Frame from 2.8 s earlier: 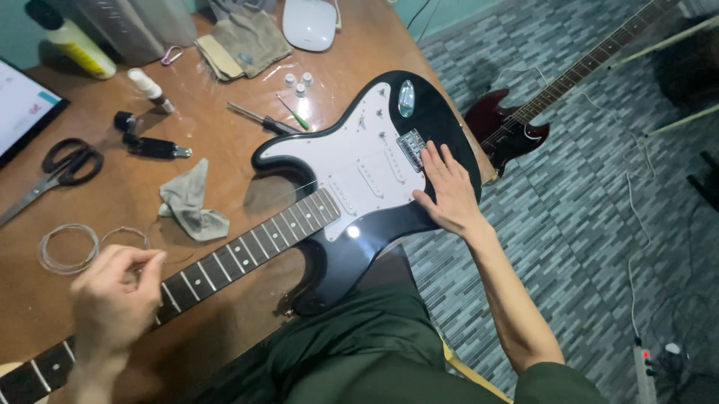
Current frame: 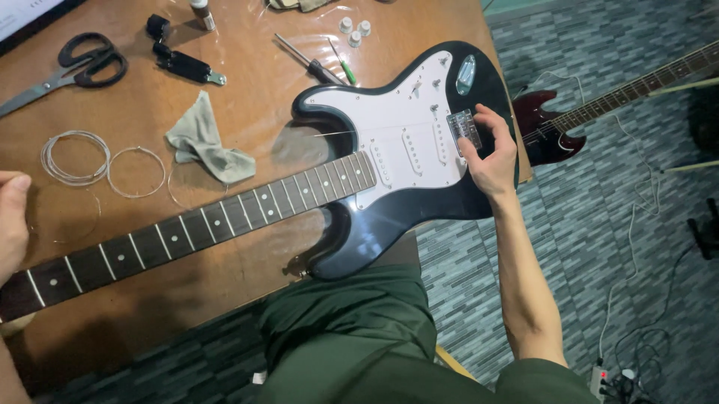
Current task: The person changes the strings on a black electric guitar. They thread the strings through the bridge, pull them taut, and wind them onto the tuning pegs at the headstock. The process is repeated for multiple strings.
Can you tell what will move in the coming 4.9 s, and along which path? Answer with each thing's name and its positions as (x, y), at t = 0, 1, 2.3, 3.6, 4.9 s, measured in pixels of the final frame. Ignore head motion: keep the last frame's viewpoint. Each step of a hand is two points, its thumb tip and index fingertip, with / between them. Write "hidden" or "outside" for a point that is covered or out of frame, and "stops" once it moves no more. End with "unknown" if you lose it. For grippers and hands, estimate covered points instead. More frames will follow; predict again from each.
thin steel guitar string: (253, 144) (225, 188) (225, 186) (208, 200) (206, 197)
left hand: (20, 177)/(25, 181) (445, 125)/(456, 116) (449, 109)/(443, 119) (448, 114)/(446, 110) (445, 112)/(447, 116)
right hand: (462, 140)/(473, 118) (458, 118)/(469, 112) (469, 116)/(467, 120) (479, 117)/(473, 114) (459, 122)/(460, 115)

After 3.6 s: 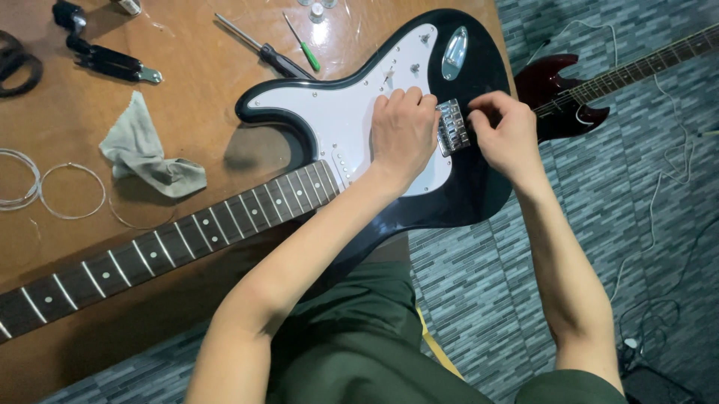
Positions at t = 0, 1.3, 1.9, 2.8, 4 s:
left hand: (433, 111)/(430, 107) (430, 109)/(431, 115) (430, 100)/(424, 120) (432, 104)/(433, 114) (438, 110)/(442, 114)
right hand: (471, 113)/(463, 109) (445, 121)/(446, 114) (451, 122)/(447, 111) stops

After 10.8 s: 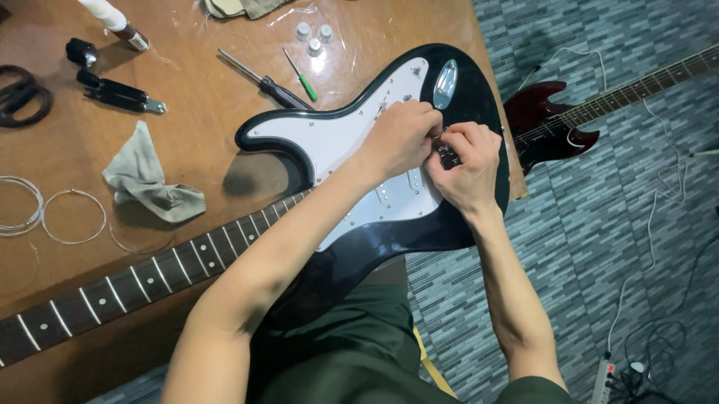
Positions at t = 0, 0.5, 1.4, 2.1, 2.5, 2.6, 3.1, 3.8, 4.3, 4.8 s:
right hand: (434, 149)/(438, 146) (434, 152)/(438, 145) (439, 157)/(453, 145) (439, 157)/(455, 138) (440, 165)/(457, 137) (439, 173)/(456, 143) (434, 170)/(446, 144) (433, 169)/(433, 145) (437, 172)/(435, 153) (438, 174)/(438, 150)

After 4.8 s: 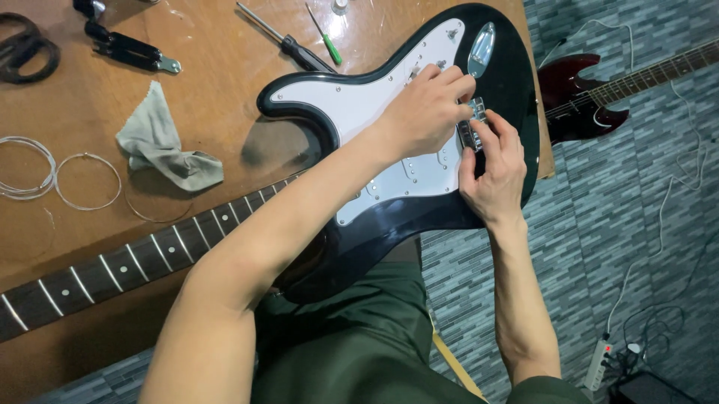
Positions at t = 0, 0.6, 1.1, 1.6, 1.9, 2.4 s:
right hand: (470, 149)/(473, 123) (470, 148)/(473, 121) (468, 146)/(473, 117) (470, 149)/(479, 120) (458, 157)/(474, 130) (450, 175)/(480, 135)

